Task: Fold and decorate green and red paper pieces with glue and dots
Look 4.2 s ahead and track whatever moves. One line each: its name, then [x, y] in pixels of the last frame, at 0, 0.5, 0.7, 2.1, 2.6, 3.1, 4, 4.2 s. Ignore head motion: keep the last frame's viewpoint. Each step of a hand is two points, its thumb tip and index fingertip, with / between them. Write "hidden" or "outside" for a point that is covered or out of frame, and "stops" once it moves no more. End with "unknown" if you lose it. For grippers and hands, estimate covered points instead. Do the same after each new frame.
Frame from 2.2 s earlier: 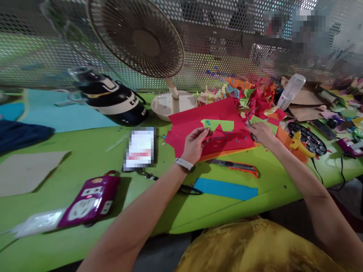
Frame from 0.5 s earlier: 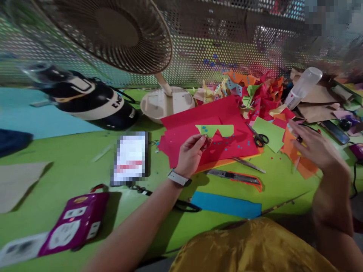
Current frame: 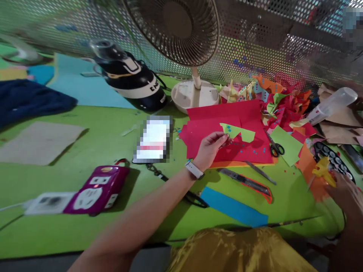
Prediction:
yellow glue gun: [323, 171] [290, 159] [268, 151] hidden hidden hidden hidden [260, 150]
orange paper strip: [308, 166] [308, 166] [308, 166] hidden [319, 156] stops
left hand: [228, 137]/[226, 136] [230, 138]/[229, 137] [230, 138]/[229, 138] [231, 140]/[228, 138] [231, 140]/[229, 138] [231, 139]/[231, 138] [233, 141]/[232, 142] [233, 141]/[232, 142]

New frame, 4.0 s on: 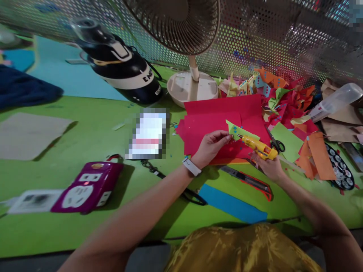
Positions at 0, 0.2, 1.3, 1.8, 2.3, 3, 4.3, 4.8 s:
yellow glue gun: hidden [260, 147] [260, 148] [260, 148] [256, 152] [311, 165] [322, 173] [322, 173]
left hand: [233, 137]/[231, 138] [233, 138]/[232, 138] [233, 139]/[232, 139] [233, 138]/[232, 139] [234, 139]/[234, 140] [232, 136]/[230, 135] [229, 134]/[226, 132] [228, 134]/[225, 132]

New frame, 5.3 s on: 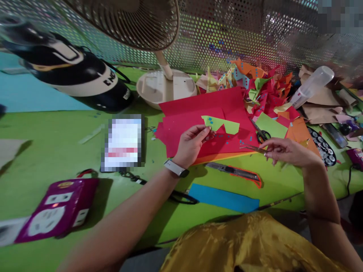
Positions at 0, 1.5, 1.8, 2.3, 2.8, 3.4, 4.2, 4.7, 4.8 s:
metal tweezers: [258, 150] [272, 139] [272, 139] [270, 139] [270, 141] [272, 142] [243, 142] stops
left hand: [210, 130]/[208, 128] [211, 131]/[208, 128] [211, 131]/[209, 129] [211, 131]/[209, 129] [211, 130]/[210, 129] [213, 131]/[212, 129] [217, 133]/[216, 133] stops
right hand: [265, 155]/[258, 149] [260, 139]/[258, 139] [258, 139]/[257, 139] [258, 140]/[256, 140] [258, 140]/[256, 141] [258, 140]/[256, 140] [230, 140]/[222, 139] stops

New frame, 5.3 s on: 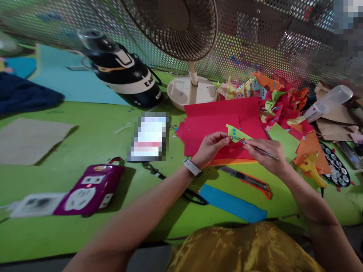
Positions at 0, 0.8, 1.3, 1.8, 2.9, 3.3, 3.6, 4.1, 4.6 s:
notched green paper with blue dots: [239, 134] [239, 134] [237, 134] [244, 141] [243, 144] stops
metal tweezers: [260, 150] [260, 149] [267, 150] [258, 148] [259, 153] stops
left hand: [232, 139]/[231, 139] [232, 139]/[231, 140] [233, 139]/[231, 139] [238, 146]/[236, 145] [243, 152]/[239, 151] [243, 153]/[239, 151] stops
right hand: [247, 146]/[241, 145] [247, 147]/[242, 145] [251, 146]/[245, 141] [247, 147]/[246, 133] [244, 149]/[245, 136] stops

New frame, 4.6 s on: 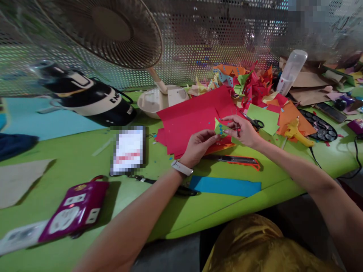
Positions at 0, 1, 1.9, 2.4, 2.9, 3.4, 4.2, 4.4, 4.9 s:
notched green paper with blue dots: [221, 128] [227, 132] [227, 134] [227, 134] [228, 133] [226, 131] [208, 118] [213, 123] [216, 130]
yellow glue gun: [296, 132] [296, 132] [296, 132] [294, 134] [305, 111] [293, 102] [283, 103] [280, 104] [277, 109]
metal tweezers: [237, 130] [245, 115] [263, 134] stops
orange paper strip: [296, 119] [296, 119] [296, 119] [296, 119] [288, 117] [269, 86] [260, 103] [256, 107] [251, 110]
left hand: [221, 136]/[218, 136] [220, 135]/[217, 136] [221, 136]/[216, 137] [221, 137]/[217, 136] [221, 136]/[217, 136] [218, 133]/[216, 135] [199, 121]/[196, 123] [205, 124]/[203, 127] [208, 121]/[207, 124]
right hand: [223, 132]/[222, 122] [237, 124]/[232, 114] [294, 136]/[288, 126] [298, 143]/[297, 135] [305, 114]/[302, 114] [291, 109]/[290, 107] [276, 110]/[276, 111] [271, 114]/[271, 115] [269, 120]/[269, 121]

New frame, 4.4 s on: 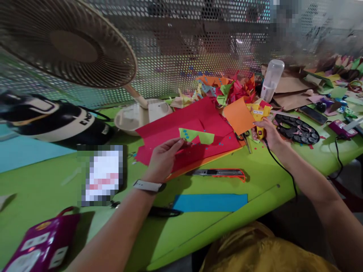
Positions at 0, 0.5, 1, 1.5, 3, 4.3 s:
notched green paper with blue dots: [197, 136] [200, 143] [202, 143] [202, 143] [202, 143] [198, 143]
yellow glue gun: [261, 113] [258, 119] [251, 124] [288, 102] [287, 123] [292, 138]
orange paper strip: [239, 116] [233, 121] [222, 125] hidden [246, 112] [246, 112]
left hand: [187, 139]/[186, 141] [189, 135]/[189, 138] [208, 119]/[203, 122] unknown
right hand: [253, 123]/[255, 123] [250, 131]/[252, 131] [247, 133]/[249, 134] [276, 107]/[277, 113] [285, 133]/[286, 127] [214, 139]/[214, 135]

